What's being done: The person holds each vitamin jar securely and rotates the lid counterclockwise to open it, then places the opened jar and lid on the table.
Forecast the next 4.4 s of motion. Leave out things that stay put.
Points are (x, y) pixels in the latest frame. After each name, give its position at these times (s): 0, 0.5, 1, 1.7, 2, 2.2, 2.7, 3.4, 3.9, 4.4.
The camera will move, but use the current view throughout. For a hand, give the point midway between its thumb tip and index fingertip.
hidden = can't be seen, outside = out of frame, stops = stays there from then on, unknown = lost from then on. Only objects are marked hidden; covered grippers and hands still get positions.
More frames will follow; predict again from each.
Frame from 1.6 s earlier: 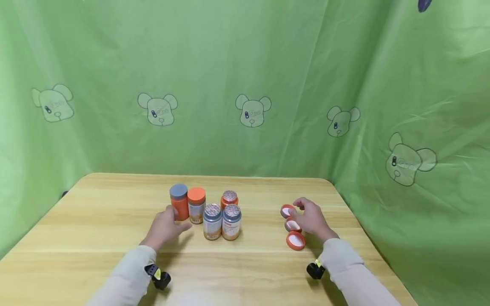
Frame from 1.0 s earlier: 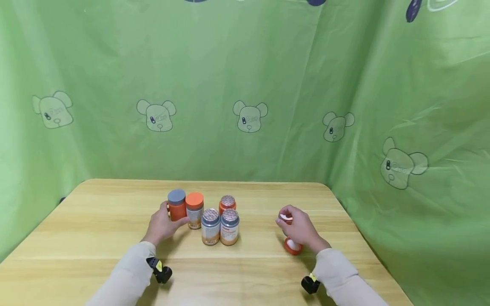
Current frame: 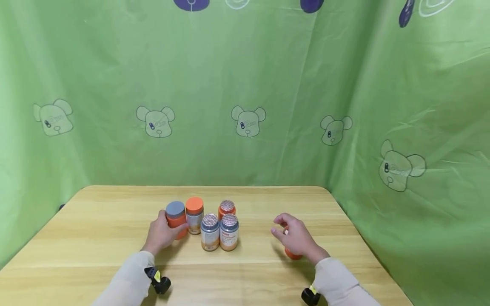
plain orange jar: (177, 224) (177, 231) (182, 231) (195, 242) (198, 245) (201, 249) (208, 252) (220, 258) stops
gray-topped lid with orange interior: (175, 209) (176, 215) (183, 215) (199, 229) (203, 234) (207, 238) (216, 243) (233, 248) (236, 250) (237, 250)
left hand: (192, 219) (191, 225) (198, 226) (212, 238) (215, 242) (219, 247) (227, 250) (239, 257) (241, 261) (243, 260)
right hand: (283, 225) (283, 226) (280, 226) (270, 232) (267, 233) (266, 234) (261, 234) (247, 240) (242, 249) (243, 248)

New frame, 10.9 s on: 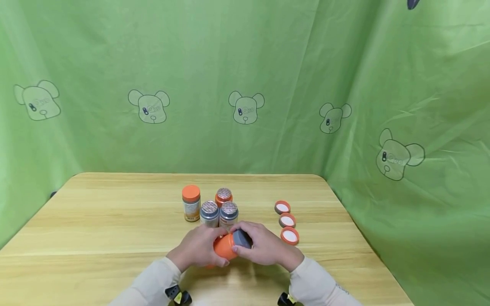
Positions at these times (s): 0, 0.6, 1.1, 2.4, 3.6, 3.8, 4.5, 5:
plain orange jar: (222, 248) (222, 249) (223, 246) (182, 227) (170, 215) (170, 215) (171, 210) (172, 209)
gray-topped lid with orange interior: (242, 240) (243, 240) (244, 238) (269, 243) (293, 257) (293, 256) (293, 251) (293, 250)
left hand: (241, 248) (240, 248) (239, 246) (197, 223) (185, 212) (185, 212) (186, 208) (187, 201)
right hand: (243, 238) (244, 238) (246, 236) (277, 243) (309, 261) (308, 260) (307, 254) (307, 251)

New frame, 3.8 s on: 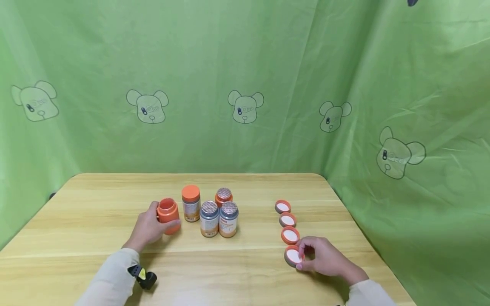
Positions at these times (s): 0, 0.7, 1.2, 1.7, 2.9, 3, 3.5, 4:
gray vitamin jar with white label: (191, 210) (191, 210) (191, 210) (191, 210) (193, 203) (192, 202) (189, 209) (191, 224)
orange-topped lid: (191, 192) (191, 192) (191, 192) (191, 192) (191, 188) (189, 187) (187, 189) (195, 204)
left hand: (185, 212) (186, 209) (186, 201) (198, 190) (206, 191) (204, 188) (202, 188) (210, 204)
right hand: (309, 259) (308, 253) (308, 250) (301, 236) (287, 234) (287, 235) (285, 236) (282, 236)

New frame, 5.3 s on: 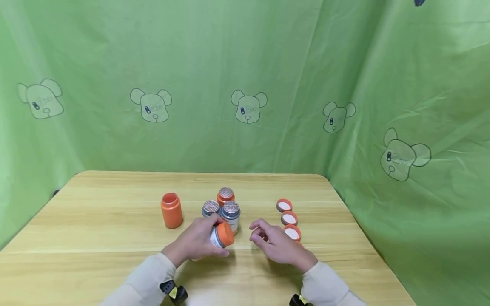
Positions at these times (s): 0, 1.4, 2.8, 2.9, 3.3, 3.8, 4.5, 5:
gray vitamin jar with white label: (215, 240) (226, 246) stops
orange-topped lid: (225, 234) (237, 239) stops
left hand: (240, 236) (249, 244) stops
right hand: (262, 232) (246, 234) (244, 237) (244, 236) (244, 236) (246, 232) stops

